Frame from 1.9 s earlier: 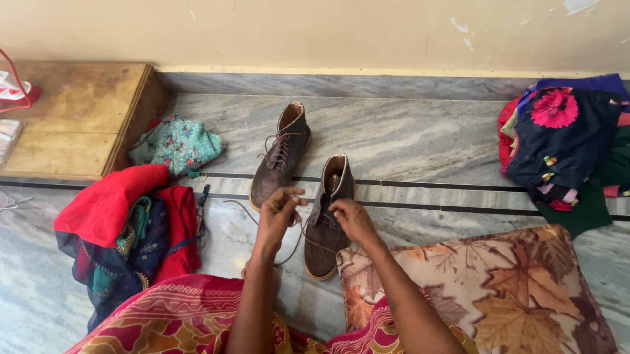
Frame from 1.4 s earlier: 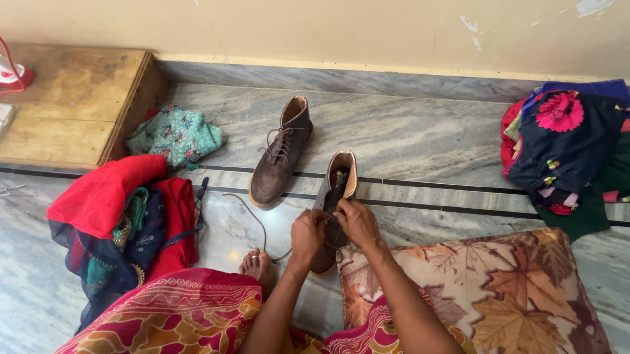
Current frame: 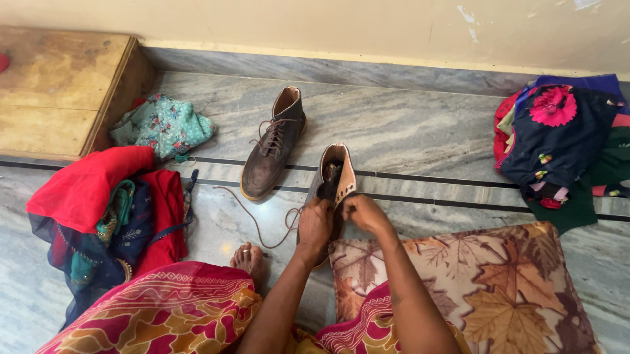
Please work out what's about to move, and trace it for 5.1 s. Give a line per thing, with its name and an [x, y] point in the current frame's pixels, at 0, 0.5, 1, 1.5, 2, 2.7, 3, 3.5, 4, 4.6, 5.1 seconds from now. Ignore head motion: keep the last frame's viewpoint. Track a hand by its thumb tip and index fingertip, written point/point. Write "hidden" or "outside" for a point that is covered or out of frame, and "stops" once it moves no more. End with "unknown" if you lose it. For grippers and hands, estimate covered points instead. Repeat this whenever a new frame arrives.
brown ankle boot: [331, 202] [332, 204] [324, 210] [324, 210] [324, 210] [326, 209] [325, 212] [321, 218] stops
brown shoelace: [295, 216] [335, 208] [339, 208] [337, 213] [331, 214] [326, 213] [327, 214] [331, 212] [326, 212] [323, 233] [312, 254]
left hand: [329, 208]/[330, 206] [331, 208]/[331, 205] [288, 229]/[288, 221] [254, 193]/[256, 193] [290, 210]/[285, 209] [312, 232]/[308, 220] [306, 214]/[302, 212] [301, 208]/[301, 205] [269, 206]/[270, 206] [186, 158]/[194, 170] [244, 223]/[249, 226]
right hand: [355, 218]/[347, 217] [350, 209]/[346, 206] [501, 176]/[501, 173] [535, 190]/[530, 185] [458, 171]/[456, 168] [343, 213]/[345, 206] [355, 218]/[358, 216] [391, 222]/[390, 222] [374, 216]/[376, 216] [468, 207]/[451, 194] [468, 249]/[467, 234]

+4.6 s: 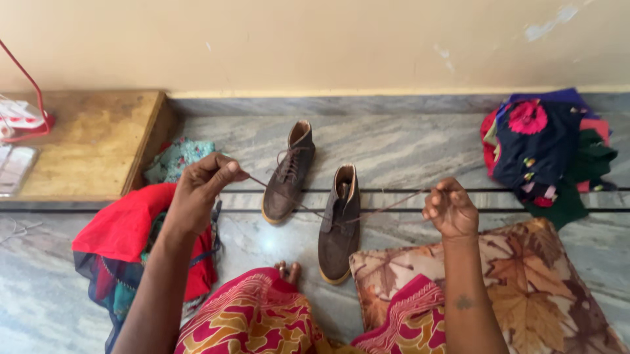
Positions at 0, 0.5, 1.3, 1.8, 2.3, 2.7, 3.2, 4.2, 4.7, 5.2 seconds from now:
brown ankle boot: [340, 225] [340, 225] [340, 225] [340, 225] [340, 225] [330, 217] [336, 224] [343, 212] stops
brown shoelace: [342, 222] [336, 233] [385, 247] [395, 295] [364, 321] [346, 249] [340, 224] [344, 221] [347, 217] [347, 215]
left hand: [237, 164]/[241, 175] [291, 199]/[293, 201] [331, 259]/[340, 240] [344, 293]/[341, 279] [350, 330]/[356, 319] [354, 287]/[360, 278] [333, 208]/[332, 209] [340, 212]/[342, 211] stops
right hand: [455, 195]/[440, 187] [459, 224]/[457, 212] [513, 280]/[488, 262] outside/[483, 353] [403, 224]/[383, 229] [340, 220]/[335, 210] [351, 214]/[349, 210] [359, 219]/[354, 219] [352, 214]/[351, 210] [350, 214]/[351, 211]

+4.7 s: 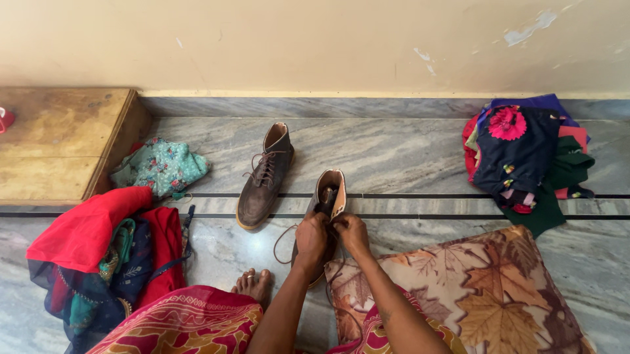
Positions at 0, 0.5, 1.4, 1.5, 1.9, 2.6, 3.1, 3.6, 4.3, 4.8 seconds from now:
brown ankle boot: [325, 224] [327, 222] [327, 223] [327, 225] [304, 241] [304, 250] [307, 250] [309, 256] hidden hidden
brown shoelace: [330, 228] [333, 225] [333, 227] [332, 229] [309, 241] [307, 249] [313, 246] [319, 252] outside hidden
left hand: [322, 221]/[327, 219] [324, 220]/[325, 218] [324, 223]/[326, 222] [322, 226]/[323, 224] [305, 235]/[304, 234] [307, 239]/[308, 236] [307, 239]/[306, 235] [311, 236]/[310, 234] unknown
right hand: [336, 224]/[335, 219] [334, 224]/[335, 220] [333, 226]/[334, 221] [331, 229]/[332, 224] [313, 244]/[313, 234] [317, 235]/[319, 232] [318, 233]/[318, 232] [324, 234]/[323, 228] [330, 238]/[330, 236] [330, 248]/[331, 245]

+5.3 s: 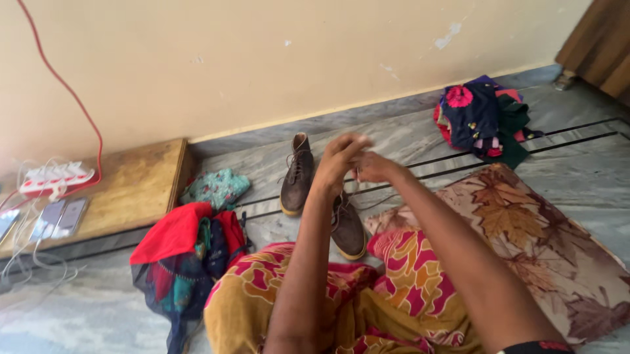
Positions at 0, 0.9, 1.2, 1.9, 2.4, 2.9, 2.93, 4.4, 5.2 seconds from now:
brown shoelace: [352, 200] [338, 165] [340, 168] [317, 173] [306, 169] [305, 119] [306, 116] [329, 161] [321, 169]
left hand: [359, 145]/[364, 148] [346, 256]/[343, 248] [349, 262]/[342, 256] [287, 214]/[294, 215] [235, 233]/[239, 232] [264, 223]/[262, 230] [271, 222]/[270, 230] [332, 220]/[322, 213] [323, 221]/[321, 222]
right hand: [359, 179]/[354, 176] [360, 193]/[360, 194] [385, 192]/[389, 191] [354, 221]/[359, 222] [366, 180]/[362, 178] [460, 151]/[455, 148] [465, 149]/[460, 150] [447, 170]/[440, 164] [335, 216]/[337, 216]

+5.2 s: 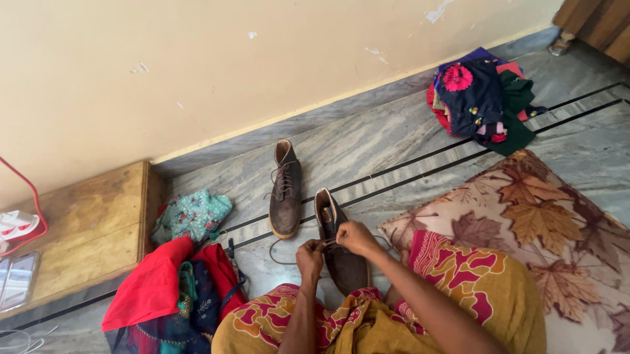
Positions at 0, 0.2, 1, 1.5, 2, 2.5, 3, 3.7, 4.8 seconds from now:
brown shoelace: [331, 244] [329, 242] [328, 242] [326, 246] [329, 243] [323, 251] [333, 246] [340, 248] [346, 246]
left hand: [323, 242]/[321, 243] [324, 243]/[323, 244] [325, 241]/[325, 243] [291, 240]/[293, 239] [141, 320]/[149, 311] [227, 271]/[217, 264] [325, 251]/[320, 250] [325, 253]/[317, 242] [233, 251]/[242, 251]
right hand: [337, 238]/[339, 238] [337, 241]/[339, 240] [332, 242]/[334, 240] [340, 222]/[345, 223] [360, 193]/[358, 201] [337, 239]/[329, 225] [348, 229]/[341, 230] [354, 218]/[352, 218] [489, 151]/[484, 139]

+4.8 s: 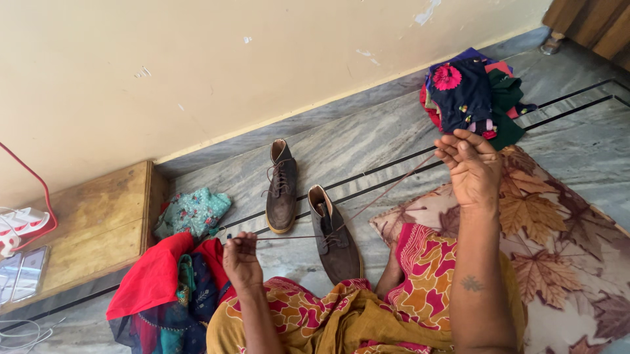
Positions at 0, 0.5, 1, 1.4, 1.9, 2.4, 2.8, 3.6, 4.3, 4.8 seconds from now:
brown shoelace: [333, 235] [332, 237] [331, 235] [333, 234] [330, 233] [333, 235] [316, 240] [337, 229] [339, 235] [352, 227]
left hand: [229, 242]/[237, 242] [187, 262]/[179, 256] [244, 234]/[243, 226] [317, 241]/[319, 247] [230, 229]/[235, 227] [155, 263]/[150, 260] [308, 219]/[308, 216] [329, 227]/[329, 225] [327, 228]/[328, 225] [309, 229]/[307, 224]
right hand: [462, 142]/[457, 132] [475, 140]/[469, 131] [409, 155]/[405, 149] [403, 160]/[399, 155] [414, 155]/[409, 149] [401, 163]/[398, 156] [325, 227]/[337, 214] [340, 219]/[340, 219] [340, 226]/[339, 221] [390, 185]/[391, 182]

